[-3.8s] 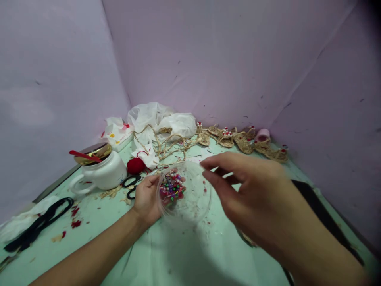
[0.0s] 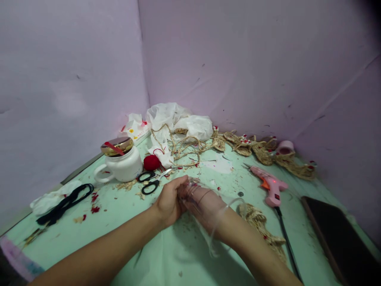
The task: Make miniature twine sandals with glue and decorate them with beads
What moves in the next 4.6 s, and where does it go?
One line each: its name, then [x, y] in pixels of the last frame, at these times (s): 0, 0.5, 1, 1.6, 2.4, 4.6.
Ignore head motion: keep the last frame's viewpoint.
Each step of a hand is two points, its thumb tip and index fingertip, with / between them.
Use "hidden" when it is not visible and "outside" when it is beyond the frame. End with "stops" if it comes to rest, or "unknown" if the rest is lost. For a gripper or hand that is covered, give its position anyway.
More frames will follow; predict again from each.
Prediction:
clear plastic cup of colorful bead pins: [210, 211] [210, 207] [202, 199] [192, 192] [202, 174] [242, 139]
left hand: [187, 179]/[198, 180] [186, 177]/[197, 181] [182, 173]/[197, 176] [179, 171]/[192, 174] [182, 174]/[201, 190] [152, 163]/[158, 147]
right hand: [176, 194]/[173, 191] [188, 198]/[183, 204] [238, 170]/[242, 185] [249, 184]/[236, 184] [210, 186]/[216, 186] unknown

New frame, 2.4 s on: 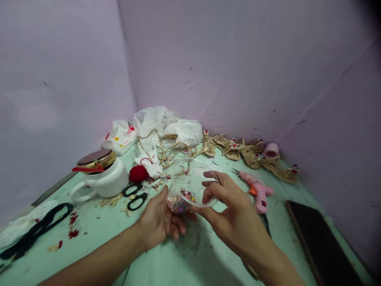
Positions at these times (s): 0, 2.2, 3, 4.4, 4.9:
clear plastic cup of colorful bead pins: [189, 189] [231, 146] stops
red bead pin: hidden hidden [217, 200] [218, 208] [222, 206]
left hand: [171, 187]/[189, 204] [135, 183]/[141, 165] [211, 196]/[212, 198] [220, 206]/[221, 213] [231, 211]/[226, 217]

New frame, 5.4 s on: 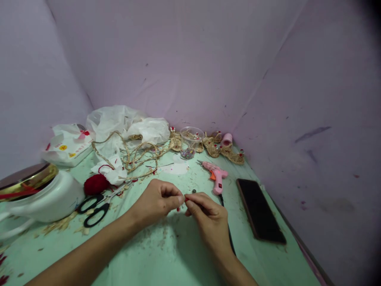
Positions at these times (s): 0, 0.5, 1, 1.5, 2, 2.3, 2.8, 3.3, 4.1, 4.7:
left hand: [186, 200]/[183, 208] [184, 205]/[183, 212] [185, 208]/[182, 214] [189, 202]/[188, 205] [180, 208]/[176, 216] [176, 209]/[171, 216] [181, 216]/[178, 226] [179, 183]/[179, 188] [181, 190]/[182, 190] [181, 209]/[180, 218]
right hand: [187, 202]/[183, 198] [188, 204]/[184, 202] [188, 203]/[186, 201] [190, 199]/[187, 196] [188, 207]/[181, 204] [187, 209]/[182, 210] [190, 203]/[191, 220] [199, 193]/[207, 214] [188, 205]/[186, 204] [188, 210]/[181, 210]

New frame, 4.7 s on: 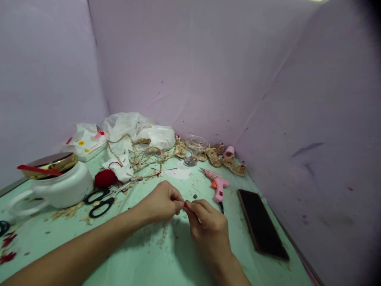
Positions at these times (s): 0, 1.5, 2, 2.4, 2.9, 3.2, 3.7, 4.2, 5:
left hand: [182, 206]/[181, 215] [184, 193]/[183, 199] unknown
right hand: [190, 208]/[183, 208] [196, 204]/[192, 216] [221, 191]/[220, 197] [228, 201]/[229, 201] [221, 197]/[221, 196] [194, 198]/[192, 198] [196, 201]/[193, 203] [196, 210]/[191, 219] [227, 189]/[227, 205]

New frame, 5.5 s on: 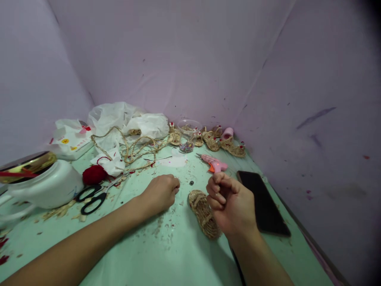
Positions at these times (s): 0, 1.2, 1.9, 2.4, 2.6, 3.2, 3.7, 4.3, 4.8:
left hand: [175, 189]/[177, 194] [182, 173]/[185, 176] [175, 163]/[177, 165] [175, 177]/[180, 179] [184, 181]/[187, 180] [195, 174]/[189, 183] [189, 177]/[186, 165] [146, 232]/[149, 224] [162, 249]/[166, 215]
right hand: [218, 183]/[220, 183] [201, 176]/[190, 177] [197, 181]/[194, 174] [221, 169]/[227, 167] [220, 168]/[225, 168] [204, 175]/[202, 174] [214, 169]/[212, 173] [216, 172]/[215, 176] [216, 172]/[215, 177]

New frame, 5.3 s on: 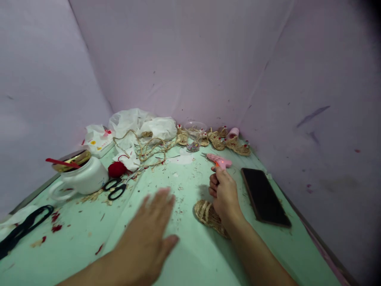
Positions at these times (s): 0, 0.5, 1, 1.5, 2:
left hand: [168, 234]/[170, 200] [160, 230]/[162, 213] [166, 203]/[169, 209] [151, 188]/[151, 197] [154, 193]/[155, 199]

